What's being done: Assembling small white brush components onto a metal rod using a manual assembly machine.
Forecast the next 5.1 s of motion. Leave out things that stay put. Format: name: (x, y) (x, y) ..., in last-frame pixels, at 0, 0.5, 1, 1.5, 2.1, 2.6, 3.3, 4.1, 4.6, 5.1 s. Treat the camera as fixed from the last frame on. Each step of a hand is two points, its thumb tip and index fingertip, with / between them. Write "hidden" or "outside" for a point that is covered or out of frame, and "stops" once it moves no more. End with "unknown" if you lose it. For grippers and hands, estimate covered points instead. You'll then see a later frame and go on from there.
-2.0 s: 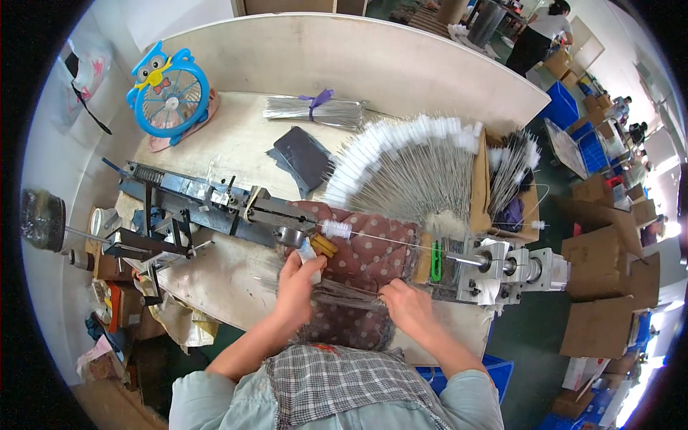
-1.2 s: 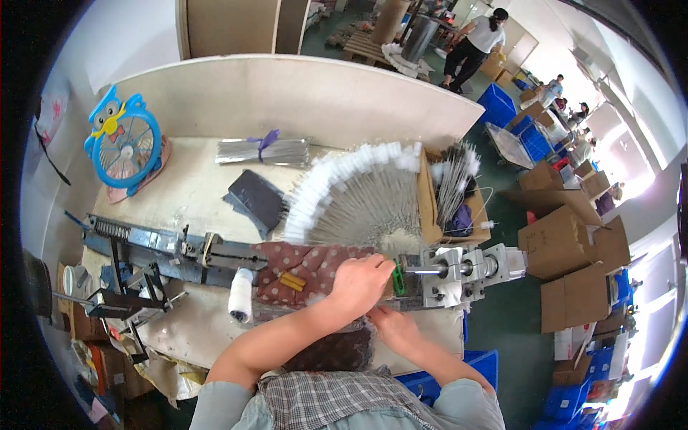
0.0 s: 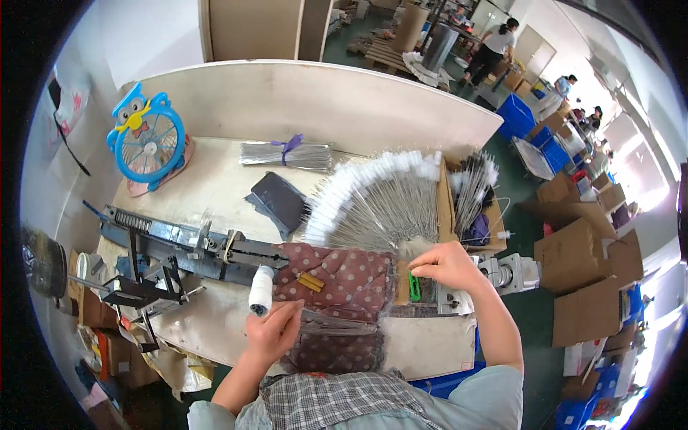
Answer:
white-wrapped clamp lever: (261, 290) (261, 290) (299, 293) (285, 289) (294, 295) stops
yellow bristle clip: (311, 282) (311, 282) (311, 282) (304, 281) (313, 295) (346, 260) (308, 255) (305, 257) (302, 258) hidden
wire brush stem: (360, 285) (347, 266) (357, 268) (348, 267) (348, 267) (348, 267) hidden hidden hidden hidden
white bristle tuft: hidden hidden hidden hidden hidden (333, 266) (303, 260) stops
left hand: (297, 312)/(300, 305) (273, 294)/(291, 300) (301, 288)/(292, 303) (297, 297)/(288, 298) (184, 298)/(193, 300) (329, 278)/(337, 280) (300, 267)/(307, 270) (297, 267)/(306, 264) (303, 269)/(303, 262) (285, 268)/(300, 264)
right hand: (413, 273)/(410, 266) (301, 268)/(302, 263) (302, 263)/(303, 259) (310, 291)/(308, 279) (322, 297)/(324, 290) (358, 265)/(355, 255) (320, 260)/(320, 252) (316, 271)/(312, 256) (322, 274)/(317, 260) (307, 272)/(308, 249)

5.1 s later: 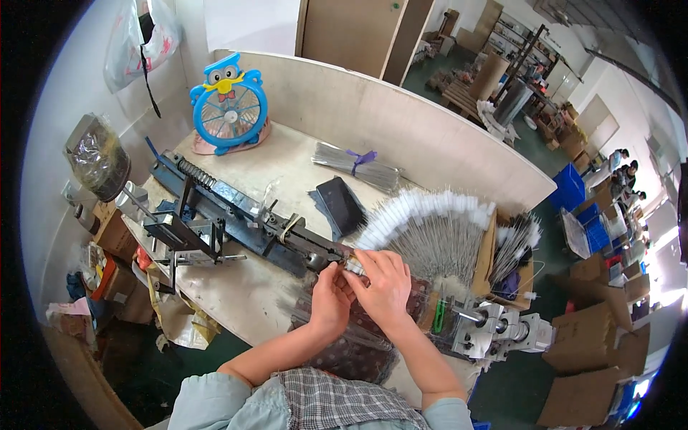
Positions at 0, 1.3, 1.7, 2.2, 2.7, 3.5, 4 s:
dark phone: (341, 205) (341, 205) (341, 205) (341, 205) (341, 205) (312, 208) (313, 195)
white bristle tuft: (354, 266) (369, 270) stops
left hand: (332, 264)/(347, 266) (323, 261)/(349, 262) (314, 295)/(315, 278) (145, 265)/(156, 270) (283, 177)/(285, 176) (306, 205)/(323, 198) (297, 281)/(293, 272)
right hand: (352, 274)/(361, 254) (378, 291)/(382, 279) (384, 336)/(384, 328) (388, 341)/(391, 338) (382, 341)/(383, 339) (376, 348)/(376, 347) (384, 338)/(385, 335)

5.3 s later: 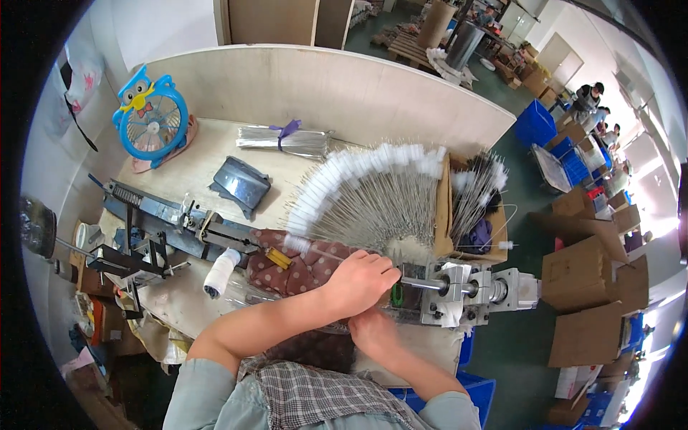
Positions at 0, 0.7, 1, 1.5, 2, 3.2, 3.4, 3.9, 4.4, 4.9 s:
white-wrapped clamp lever: (221, 273) (221, 273) (221, 273) (225, 277) (264, 284) stops
yellow bristle clip: (278, 258) (278, 258) (278, 258) (278, 258) (278, 258) (301, 255) (321, 261) (285, 239) (289, 251) hidden
wire brush stem: hidden (365, 281) (346, 282) (322, 261) (321, 262) (326, 259) (326, 259) hidden hidden hidden
white bristle tuft: hidden hidden hidden hidden hidden (264, 279) (299, 260) (271, 249) (255, 251) (260, 252)
left hand: (385, 285)/(390, 277) (312, 326)/(320, 317) (297, 313)/(302, 304) (224, 273)/(241, 275) (278, 277)/(281, 287) (263, 282)/(272, 287) (309, 268)/(318, 270) (274, 257)/(283, 259) (259, 251)/(287, 254) (274, 259)/(284, 256)
right hand: (355, 321)/(355, 315) (398, 267)/(400, 265) (381, 271)/(381, 264) (268, 254)/(273, 251) (288, 267)/(285, 257) (316, 269)/(313, 256) (331, 266)/(331, 255) (298, 247)/(300, 240) (289, 258)/(294, 243) (289, 261)/(286, 247)

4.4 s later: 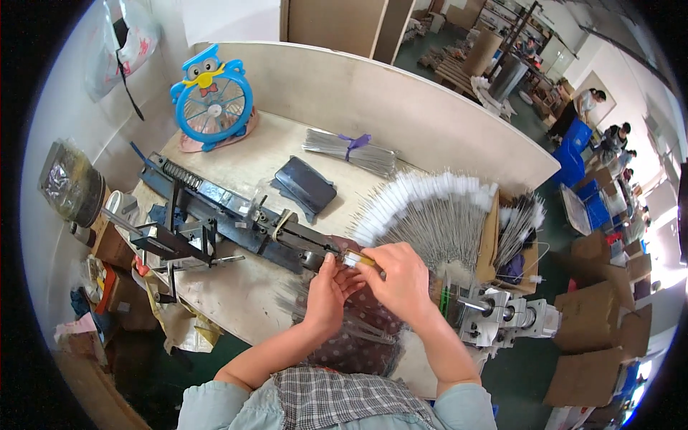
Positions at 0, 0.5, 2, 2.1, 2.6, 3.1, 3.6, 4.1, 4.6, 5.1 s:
white-wrapped clamp lever: (328, 284) (328, 284) (328, 284) (328, 284) (328, 284) (328, 284) (328, 284) (326, 281) (295, 272) (295, 272)
yellow bristle clip: (362, 260) hidden hidden (358, 262) (352, 276) stops
wire brush stem: hidden hidden hidden hidden (395, 280) (409, 280) (409, 280) (409, 280) (409, 280) (419, 246)
wire brush stem: hidden hidden hidden hidden hidden hidden hidden hidden (475, 237) (423, 276)
white bristle tuft: (350, 258) (353, 259) (358, 262) (359, 261) (376, 267) (376, 267) (376, 267) (376, 267) (376, 267) hidden
left hand: (328, 255)/(354, 262) (343, 265)/(352, 264) (351, 264)/(356, 261) (343, 261)/(353, 259) (317, 264)/(343, 263) (179, 276)/(189, 275) (195, 284)/(202, 281) (330, 264)/(351, 279) (410, 325)/(410, 323) (434, 270)/(439, 262)
right hand: (362, 267)/(367, 253) (361, 270)/(362, 256) (368, 276)/(372, 259) (374, 278)/(380, 263) (392, 292)/(395, 281) (384, 333)/(387, 328) (400, 330)/(400, 328) (406, 335)/(402, 324) (492, 295)/(492, 282) (447, 287)/(449, 282)

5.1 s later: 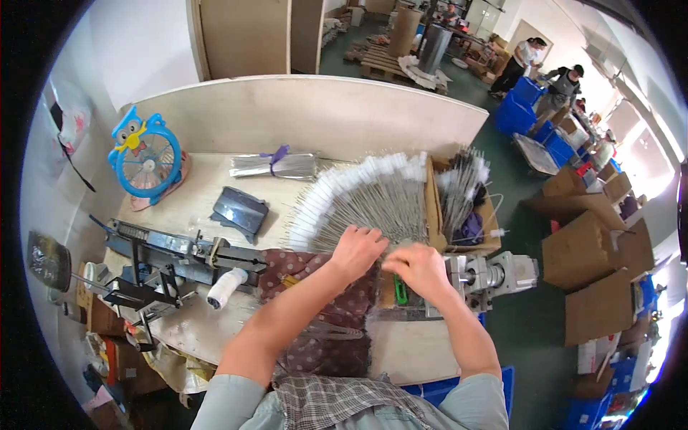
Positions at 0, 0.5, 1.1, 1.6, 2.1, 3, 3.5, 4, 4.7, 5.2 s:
white-wrapped clamp lever: (226, 288) (226, 288) (226, 288) (235, 285) (284, 295) stops
yellow bristle clip: (290, 282) (290, 282) (290, 282) (290, 282) (290, 282) (303, 290) (337, 263) (348, 275) (305, 269) (301, 269)
wire brush stem: (371, 263) (353, 257) (345, 266) (337, 269) (333, 270) (339, 269) (339, 269) (339, 269) hidden hidden
white bristle tuft: hidden hidden hidden hidden hidden hidden (305, 285) (335, 265) (298, 265) (292, 265)
left hand: (382, 255)/(385, 247) (339, 263)/(348, 253) (335, 264)/(350, 260) (244, 280)/(268, 286) (294, 290)/(296, 296) (184, 300)/(194, 303) (290, 292)/(295, 294) (328, 272)/(334, 274) (282, 268)/(304, 273) (278, 270)/(291, 270)
right hand: (393, 267)/(395, 262) (385, 260)/(387, 254) (366, 274)/(365, 266) (284, 265)/(285, 262) (297, 265)/(298, 257) (307, 296)/(311, 286) (346, 268)/(345, 257) (356, 276)/(354, 266) (304, 267)/(307, 259) (297, 273)/(294, 257)

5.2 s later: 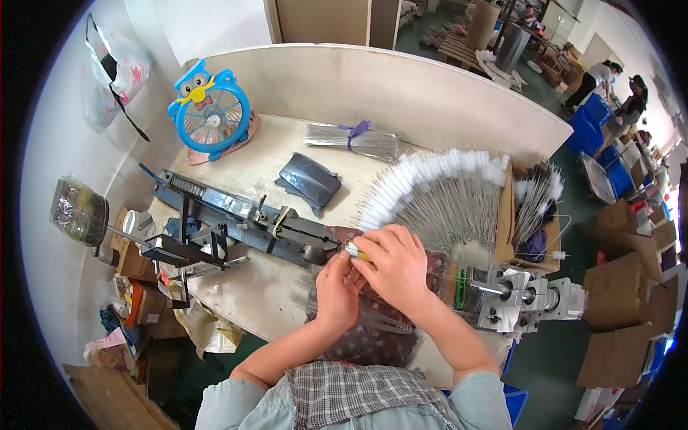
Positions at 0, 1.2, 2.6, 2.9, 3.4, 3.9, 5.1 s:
white bristle tuft: (351, 248) (334, 255) (337, 256) (336, 255) (365, 266) stops
left hand: (338, 253)/(351, 255) (356, 256)/(359, 254) (355, 257)/(356, 252) (359, 256)/(360, 250) (331, 255)/(356, 249) (206, 282)/(217, 280) (286, 267)/(318, 289)
right hand: (359, 260)/(360, 242) (371, 265)/(368, 249) (372, 265)/(368, 248) (381, 268)/(382, 250) (395, 272)/(395, 262) (400, 323)/(403, 318) (442, 315)/(436, 306)

